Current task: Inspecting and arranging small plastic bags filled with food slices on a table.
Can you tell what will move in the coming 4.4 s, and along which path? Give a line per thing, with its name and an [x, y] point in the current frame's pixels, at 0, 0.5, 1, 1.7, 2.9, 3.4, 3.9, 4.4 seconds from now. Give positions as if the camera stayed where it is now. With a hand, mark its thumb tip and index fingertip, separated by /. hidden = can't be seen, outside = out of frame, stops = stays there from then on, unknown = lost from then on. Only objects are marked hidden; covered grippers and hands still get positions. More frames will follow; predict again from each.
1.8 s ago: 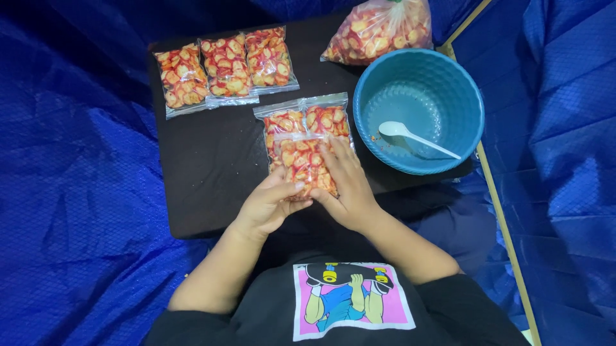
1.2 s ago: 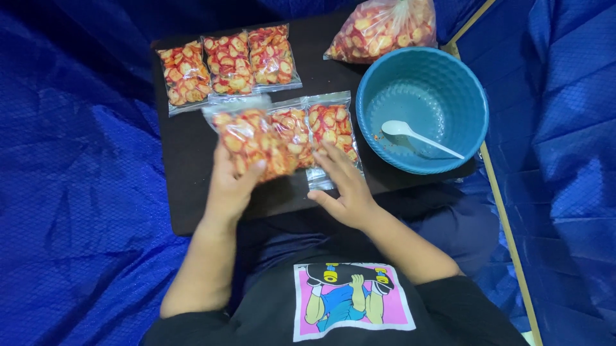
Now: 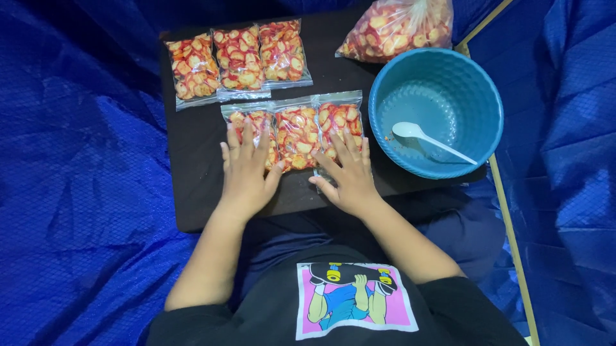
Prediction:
small zip bag of red and yellow slices: [193, 70] [193, 70] [193, 70] [193, 70] [192, 63] [170, 65] [263, 144] [310, 116]
left hand: [281, 166]/[267, 128] [313, 177]/[306, 139] [315, 180]/[310, 142] [318, 182]/[308, 141] [205, 99]/[207, 94] [174, 77]/[176, 78] [238, 104]/[235, 92] [281, 125]/[267, 92]
right hand: [310, 180]/[314, 155] [315, 175]/[328, 137] [315, 174]/[321, 147] [317, 172]/[331, 141] [313, 180]/[320, 150] [306, 180]/[307, 152] [289, 179]/[302, 117] [315, 146]/[336, 116]

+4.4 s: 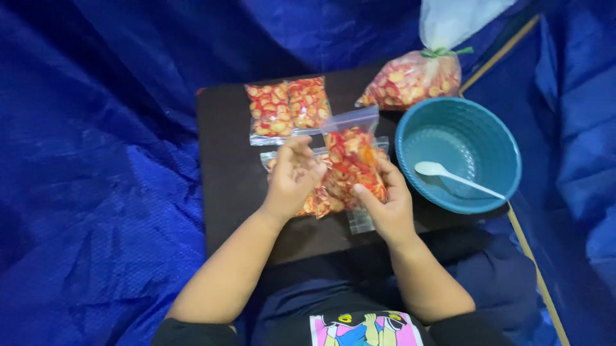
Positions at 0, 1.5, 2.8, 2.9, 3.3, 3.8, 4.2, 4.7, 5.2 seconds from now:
small zip bag of red and yellow slices: [354, 159] [362, 184] [344, 175] [345, 176] [351, 178] [355, 176] [341, 167] [349, 176] [354, 178]
left hand: [321, 168]/[307, 139] [359, 206]/[357, 190] [335, 179]/[346, 156] [342, 194]/[350, 161] [339, 186]/[348, 164] [336, 190]/[349, 168] [349, 211]/[343, 171] [345, 189]/[341, 160] [337, 181]/[346, 166]
right hand: [356, 186]/[374, 158] [372, 202]/[365, 199] [357, 221]/[381, 180] [360, 217]/[373, 194] [368, 205]/[374, 186] [376, 199]/[383, 174] [360, 194]/[366, 167] [366, 181]/[361, 159] [363, 188]/[369, 160]

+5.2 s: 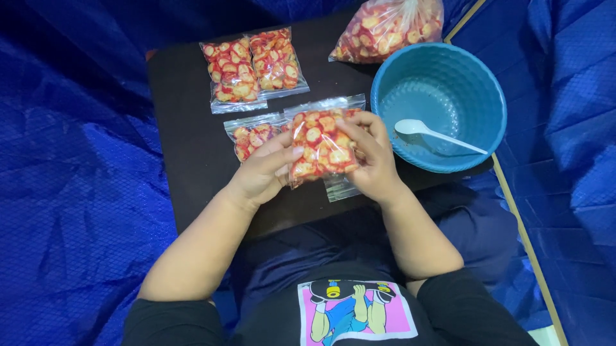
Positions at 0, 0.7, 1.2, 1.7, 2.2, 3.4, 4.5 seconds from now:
small zip bag of red and yellow slices: [322, 144] [318, 145] [318, 154] [321, 158] [314, 158] [316, 160] [318, 150]
left hand: [304, 148]/[316, 130] [316, 155]/[306, 138] [311, 165]/[299, 133] [291, 159]/[292, 153] [324, 173]/[303, 123] [301, 148]/[307, 138] [316, 159]/[286, 103]
right hand: [335, 154]/[338, 122] [332, 149]/[325, 122] [325, 165]/[327, 148] [330, 171]/[330, 143] [329, 172]/[329, 153] [328, 170]/[330, 148] [321, 164]/[322, 138]

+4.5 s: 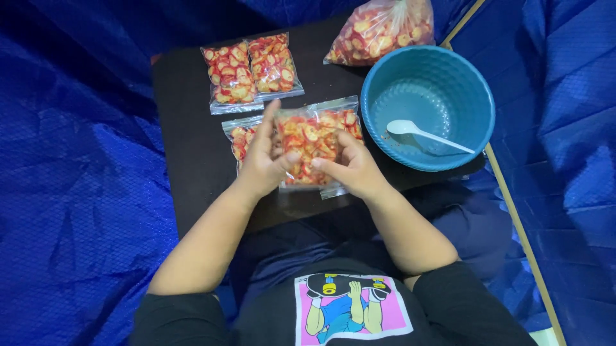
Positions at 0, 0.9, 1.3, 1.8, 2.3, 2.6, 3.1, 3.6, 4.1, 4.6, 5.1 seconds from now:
small zip bag of red and yellow slices: [308, 149] [316, 153] [304, 151] [214, 165] stops
small zip bag of red and yellow slices: [272, 65] [272, 65] [272, 65] [272, 65] [272, 65] [272, 65] [272, 65] [272, 65] [270, 67] [277, 113] [300, 173]
left hand: [304, 157]/[278, 104] [321, 184]/[302, 142] [304, 169]/[292, 140] [218, 178]/[171, 153] [258, 180]/[228, 151] [258, 183]/[244, 148] [268, 188]/[268, 158] [262, 183]/[245, 153] [261, 185]/[245, 153] [260, 181]/[235, 151] [314, 196]/[301, 163]
right hand: [308, 162]/[310, 137] [326, 173]/[335, 131] [315, 177]/[327, 121] [319, 176]/[326, 137] [303, 182]/[301, 160] [289, 194]/[286, 157] [281, 194]/[281, 151] [268, 102]/[279, 80] [269, 90]/[288, 53] [284, 107]/[283, 68] [342, 186]/[335, 143]

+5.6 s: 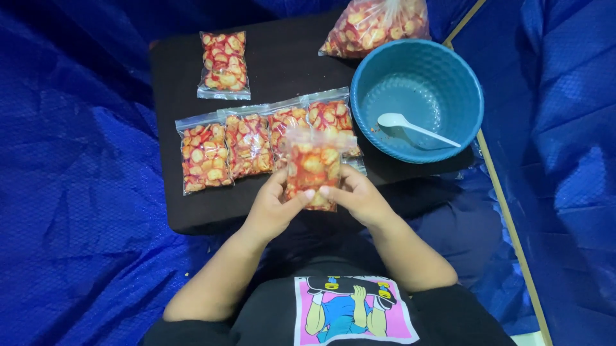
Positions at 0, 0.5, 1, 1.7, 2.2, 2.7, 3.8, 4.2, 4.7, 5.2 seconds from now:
small zip bag of red and yellow slices: [315, 171] [307, 168] [313, 162] [295, 162] [323, 162] [303, 167] [294, 166] [298, 168] [298, 197] [312, 218]
left hand: [311, 193]/[306, 170] [309, 196]/[301, 166] [301, 189]/[271, 149] [287, 178]/[299, 161] [255, 184]/[286, 158] [292, 197]/[299, 167] [302, 198]/[292, 172] [303, 198]/[294, 172] [303, 193]/[306, 183] [319, 216]/[319, 197]
right hand: [318, 190]/[316, 168] [319, 184]/[310, 172] [315, 185]/[317, 173] [307, 202]/[308, 165] [333, 168]/[342, 136] [322, 172]/[331, 151] [303, 195]/[300, 172] [311, 183]/[305, 169] [315, 189]/[332, 149] [313, 189]/[317, 187]

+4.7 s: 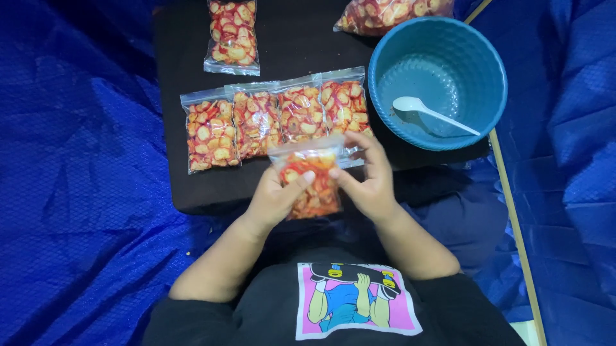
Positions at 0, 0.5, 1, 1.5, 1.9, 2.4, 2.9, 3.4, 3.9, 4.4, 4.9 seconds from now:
small zip bag of red and yellow slices: [310, 180] [323, 202] [323, 202] [323, 204] [323, 205] [319, 188] [319, 174] [321, 177] [324, 175] [320, 183] [319, 188]
left hand: [317, 175]/[320, 166] [332, 199]/[332, 180] [331, 198]/[332, 179] [324, 200]/[328, 190] [333, 199]/[333, 186] [322, 186]/[319, 166] [311, 166]/[317, 149] [311, 159]/[306, 155] [294, 157]/[290, 142] [304, 167]/[300, 161] [271, 157]/[295, 157]
right hand: [329, 172]/[350, 131] [328, 171]/[332, 170] [315, 173]/[322, 158] [308, 170]/[312, 169] [318, 165]/[315, 169] [343, 159]/[341, 163] [321, 192]/[317, 158] [323, 189]/[319, 158] [327, 189]/[324, 161] [325, 198]/[324, 170] [323, 198]/[322, 176]

